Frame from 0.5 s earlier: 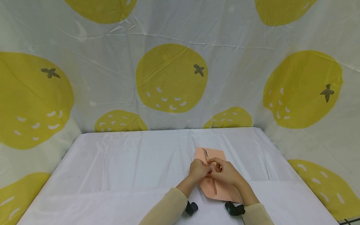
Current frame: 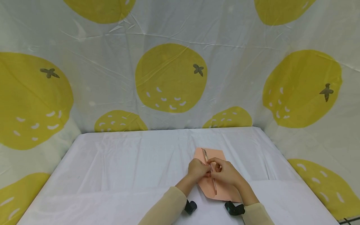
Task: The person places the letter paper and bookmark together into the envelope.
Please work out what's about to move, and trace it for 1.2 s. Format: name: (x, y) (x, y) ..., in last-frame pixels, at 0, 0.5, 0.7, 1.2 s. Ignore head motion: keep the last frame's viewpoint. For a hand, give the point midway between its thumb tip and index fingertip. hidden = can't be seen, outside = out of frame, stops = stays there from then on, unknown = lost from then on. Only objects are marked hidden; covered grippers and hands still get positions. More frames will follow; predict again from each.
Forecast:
left hand: (213, 172) (214, 171) (214, 172) (212, 163)

